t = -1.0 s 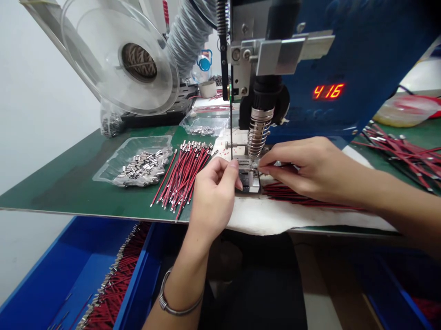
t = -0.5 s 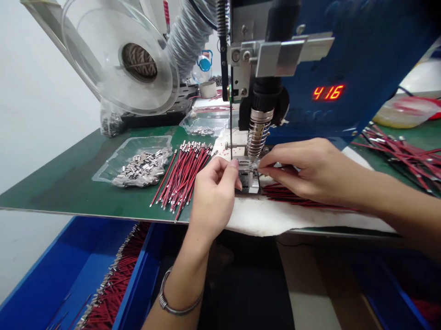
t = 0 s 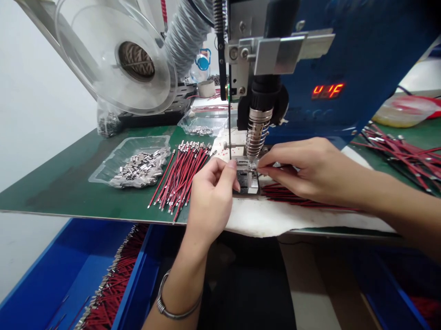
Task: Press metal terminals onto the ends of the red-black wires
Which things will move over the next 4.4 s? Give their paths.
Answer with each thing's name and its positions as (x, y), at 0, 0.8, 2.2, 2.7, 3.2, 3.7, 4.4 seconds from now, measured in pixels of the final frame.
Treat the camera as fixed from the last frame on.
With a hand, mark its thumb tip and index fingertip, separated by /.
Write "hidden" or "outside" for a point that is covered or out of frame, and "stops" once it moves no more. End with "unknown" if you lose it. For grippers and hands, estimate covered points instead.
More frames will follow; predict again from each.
red-black wire with metal terminal: (274, 166) (274, 166) (277, 168) (259, 189) (262, 168) (262, 162) (261, 161)
left hand: (235, 159)/(233, 184) (235, 161)/(234, 185) (233, 161)/(233, 185) (235, 161)/(233, 186) (224, 159)/(231, 184) stops
right hand: (265, 171)/(259, 178) (264, 170)/(259, 178) (266, 167)/(258, 181) (267, 183)/(265, 192) (267, 166)/(263, 174) (269, 162)/(265, 171) (272, 160)/(267, 169)

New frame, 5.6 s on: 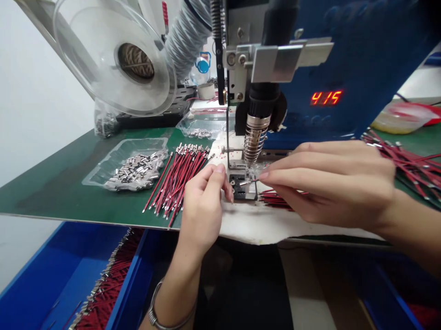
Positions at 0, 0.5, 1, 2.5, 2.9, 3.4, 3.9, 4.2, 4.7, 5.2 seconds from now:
red-black wire with metal terminal: (255, 181) (258, 187) (258, 188) (256, 182) (276, 183) (272, 201) (279, 254) (273, 251) (273, 248) (276, 249)
left hand: (223, 164)/(227, 192) (223, 163)/(226, 193) (224, 166)/(228, 195) (225, 166)/(228, 196) (229, 179)/(242, 204) (294, 213)/(308, 235) (278, 226)/(280, 250) (278, 222)/(272, 251) (283, 224)/(272, 254) (286, 224)/(279, 257)
right hand: (270, 178)/(265, 186) (271, 182)/(267, 189) (271, 186)/(266, 193) (268, 180)/(262, 190) (267, 182)/(272, 190) (273, 203)/(284, 217) (263, 215)/(275, 231) (260, 211)/(267, 228) (261, 213)/(270, 231) (257, 224)/(274, 233)

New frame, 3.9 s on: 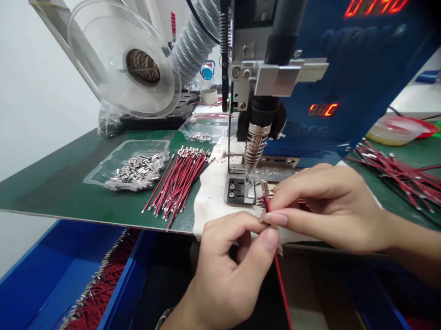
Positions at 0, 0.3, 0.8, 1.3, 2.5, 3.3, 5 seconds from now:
red-black wire with metal terminal: (276, 257) (270, 254) (271, 251) (274, 252) (271, 239) (271, 241) hidden
left hand: (276, 230)/(277, 254) (276, 226)/(269, 255) (281, 227)/(270, 257) (283, 228)/(276, 261) (296, 242)/(272, 260) (281, 233)/(273, 256) (142, 152)/(136, 158)
right hand: (262, 218)/(273, 234) (259, 215)/(265, 231) (260, 216)/(268, 234) (256, 227)/(272, 236) (257, 228)/(261, 234) (256, 224)/(274, 238) unknown

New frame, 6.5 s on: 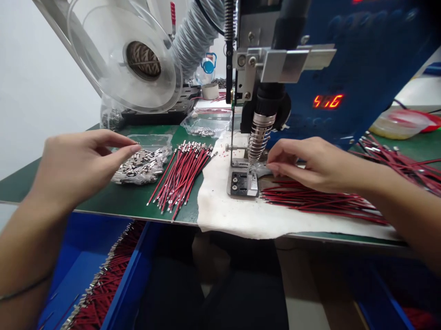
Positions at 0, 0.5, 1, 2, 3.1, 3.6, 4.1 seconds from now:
red-black wire: (293, 166) (280, 169) stops
small silver metal terminal: (140, 147) (232, 162) (243, 163) (247, 168) stops
left hand: (141, 153)/(139, 151) (234, 163)/(232, 168) (242, 161)/(245, 162) (248, 168)/(246, 168) (250, 167)/(249, 168) stops
right hand: (271, 167)/(271, 170) (258, 172)/(261, 175) (258, 175)/(258, 179) (260, 173)/(263, 181) (256, 169)/(259, 178) stops

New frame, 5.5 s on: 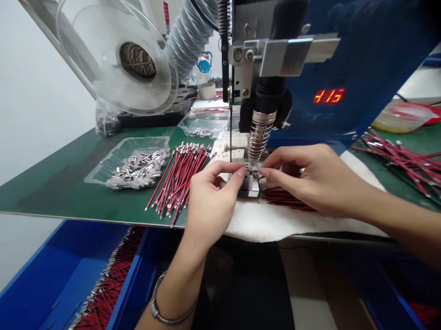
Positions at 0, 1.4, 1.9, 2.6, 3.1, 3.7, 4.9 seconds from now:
left hand: (249, 168)/(247, 171) (249, 169)/(246, 172) (249, 169)/(246, 171) (249, 168)/(247, 171) (249, 169)/(246, 172) (250, 166)/(246, 173) (236, 157)/(237, 184)
right hand: (255, 171)/(261, 180) (258, 171)/(262, 181) (258, 171)/(262, 181) (258, 171)/(262, 181) (257, 171)/(262, 181) (262, 174)/(259, 179) (267, 172)/(258, 179)

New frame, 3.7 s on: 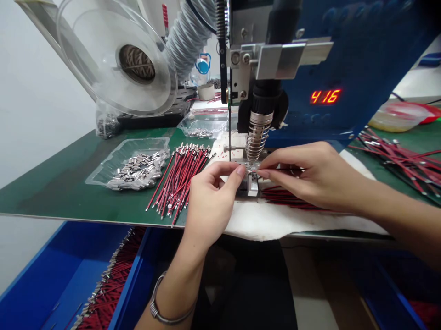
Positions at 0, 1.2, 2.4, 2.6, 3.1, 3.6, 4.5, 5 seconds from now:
red-black wire: (280, 170) (278, 168) (277, 169) (277, 169) (278, 169) (280, 171) (299, 183) (301, 183)
small silver metal terminal: (248, 168) (248, 168) (248, 170) (248, 169) (247, 171) (248, 172) (251, 184) (252, 184)
left hand: (249, 166)/(245, 172) (235, 157)/(237, 183) (230, 157)/(235, 185) (231, 157)/(234, 186) (233, 158)/(234, 187) stops
right hand: (261, 173)/(258, 179) (266, 171)/(257, 179) (267, 170)/(256, 177) (267, 171)/(256, 177) (268, 171)/(255, 178) (268, 171)/(257, 179) (274, 179)/(261, 191) (273, 179)/(264, 193)

